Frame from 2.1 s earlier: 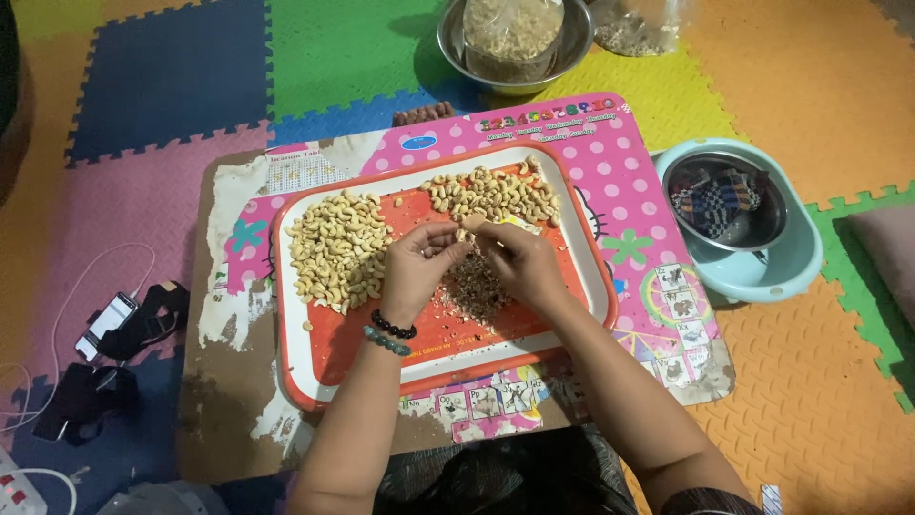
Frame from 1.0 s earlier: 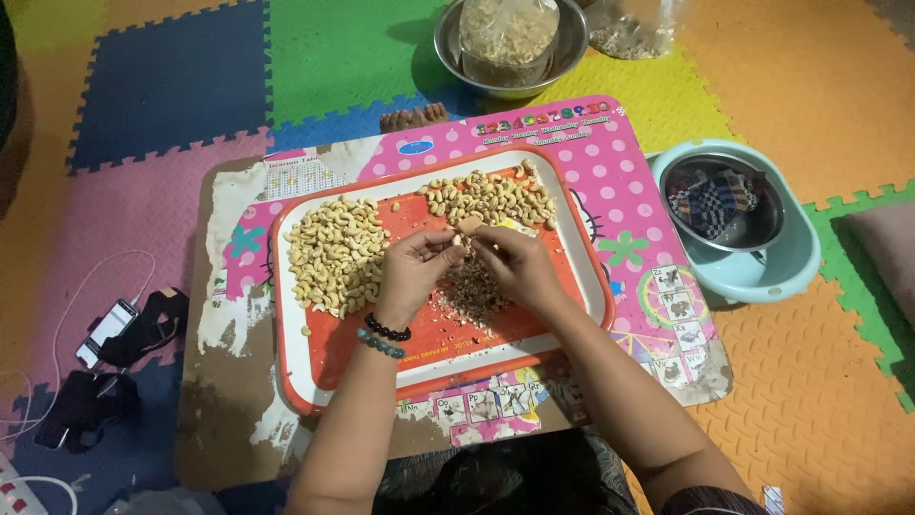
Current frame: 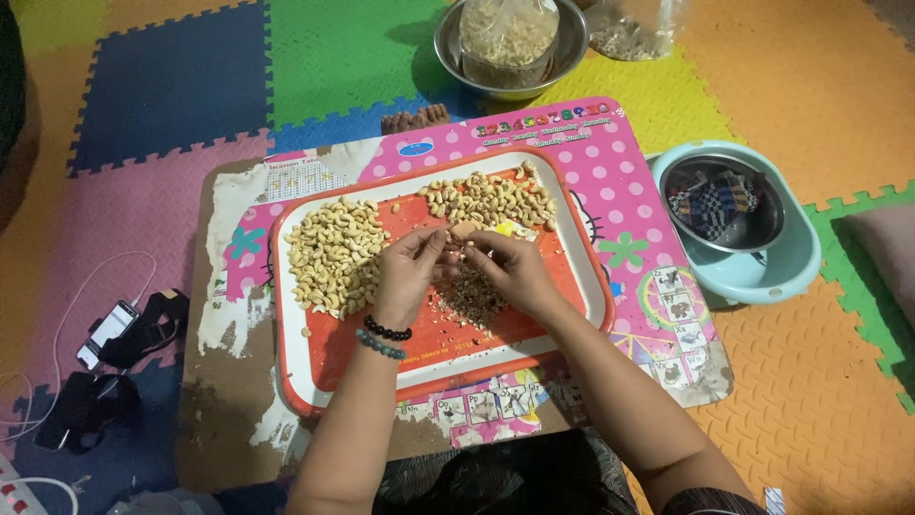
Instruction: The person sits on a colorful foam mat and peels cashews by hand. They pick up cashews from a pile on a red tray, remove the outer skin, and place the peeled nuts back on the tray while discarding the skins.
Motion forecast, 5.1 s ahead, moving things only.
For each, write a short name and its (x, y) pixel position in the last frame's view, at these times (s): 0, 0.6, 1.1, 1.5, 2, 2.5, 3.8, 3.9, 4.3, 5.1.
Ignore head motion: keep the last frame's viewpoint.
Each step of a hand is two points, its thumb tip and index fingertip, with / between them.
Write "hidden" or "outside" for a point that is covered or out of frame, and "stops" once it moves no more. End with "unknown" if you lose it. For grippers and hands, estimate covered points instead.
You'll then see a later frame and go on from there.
left hand: (441, 230)/(449, 232) (442, 232)/(448, 236) (438, 228)/(447, 230) (450, 240)/(449, 224) (447, 244)/(446, 231) (453, 244)/(450, 236) stops

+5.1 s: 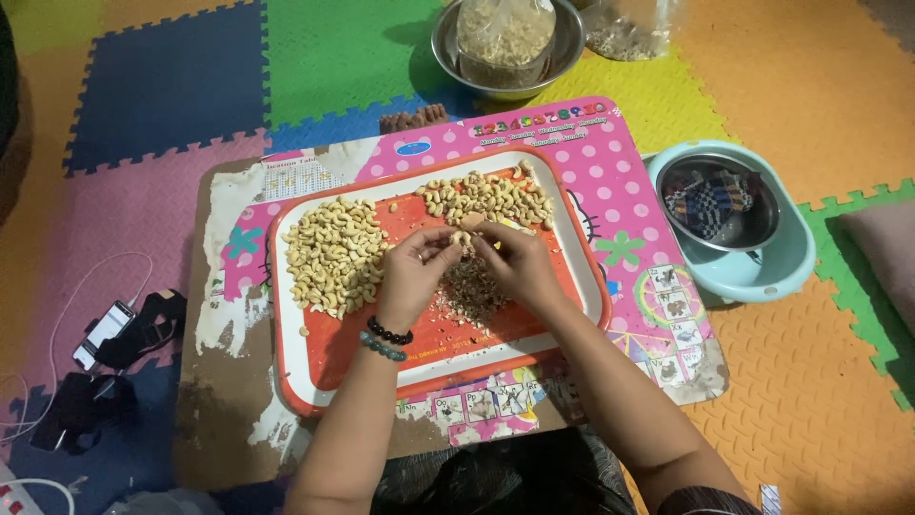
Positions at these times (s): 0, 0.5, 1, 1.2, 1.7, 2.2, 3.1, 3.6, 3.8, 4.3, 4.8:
pale cashew nut: (460, 239) (460, 237) (453, 242) (454, 239) (455, 239) (457, 239) (462, 240) (456, 243) (422, 223) hidden hidden
small peeling knife: (495, 245) (496, 246) (490, 253) (488, 250) (488, 251) (494, 252) (499, 244) (493, 254) (509, 238) (514, 235) (494, 243)
left hand: (459, 247)/(450, 231) (461, 245)/(455, 233) (442, 232)/(448, 229) (442, 233)/(446, 230) (448, 239)/(451, 232) (454, 243)/(455, 240) (452, 242)/(456, 240) (447, 244)/(455, 245) (420, 229)/(423, 228) (445, 239)/(451, 229) (446, 235)/(441, 229)
right hand: (473, 243)/(471, 232) (473, 241)/(474, 230) (464, 250)/(463, 242) (464, 250)/(468, 229) (464, 250)/(465, 233) (474, 240)/(464, 237) (478, 242)/(477, 231) (475, 246)/(469, 242) (494, 228)/(490, 215) (499, 225)/(500, 208) (475, 243)/(472, 226)

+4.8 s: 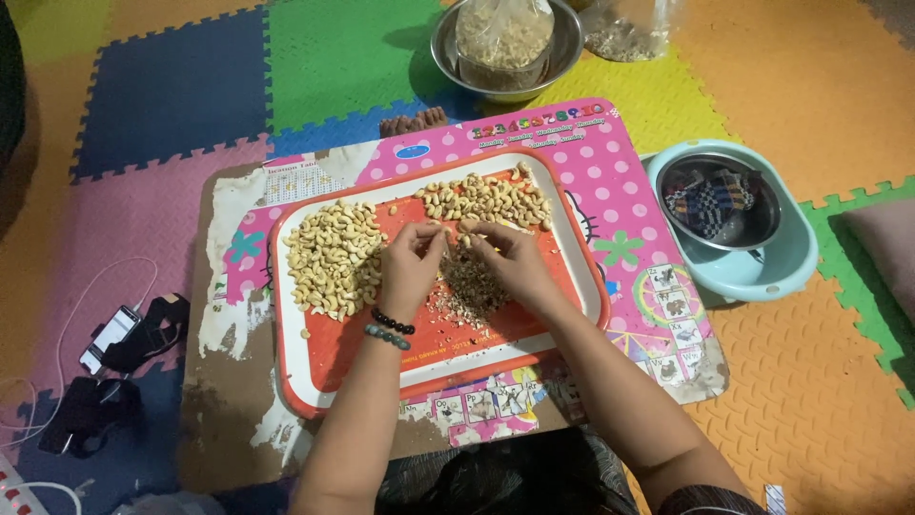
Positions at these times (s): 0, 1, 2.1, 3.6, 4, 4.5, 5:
left hand: (443, 237)/(439, 231) (456, 246)/(447, 235) (458, 247)/(451, 241) (455, 248)/(447, 226) (456, 251)/(445, 236) (436, 236)/(430, 231) (397, 201)/(399, 201)
right hand: (472, 244)/(469, 228) (467, 250)/(463, 237) (471, 246)/(470, 232) (466, 245)/(466, 229) (461, 252)/(463, 230) (484, 235)/(479, 232) (491, 227)/(488, 215)

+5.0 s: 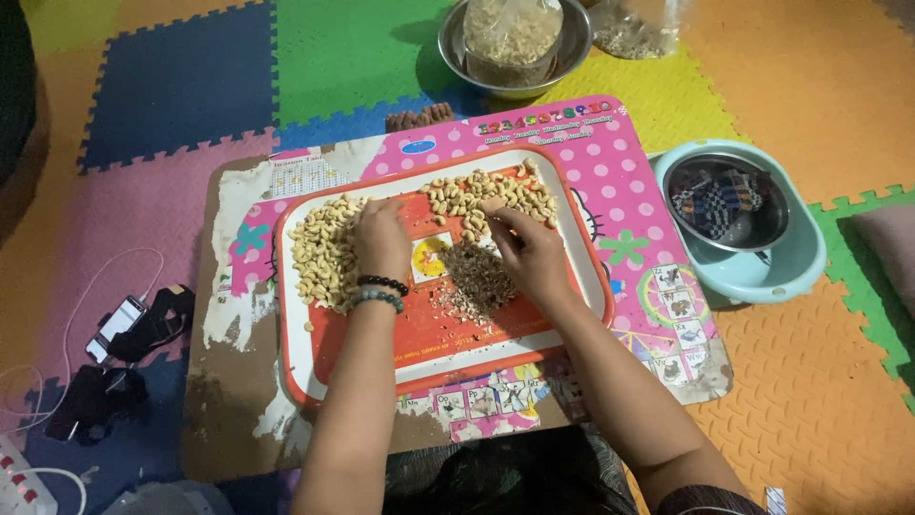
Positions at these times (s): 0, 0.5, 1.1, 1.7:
small peeling knife: (513, 236) (512, 236) (491, 245) (480, 251)
left hand: (401, 197)/(403, 197) (405, 194)/(406, 194) (443, 236)/(446, 226) (443, 253)/(448, 242)
right hand: (496, 225)/(493, 212) (493, 225)/(492, 213) (467, 240)/(466, 225) (460, 254)/(453, 242)

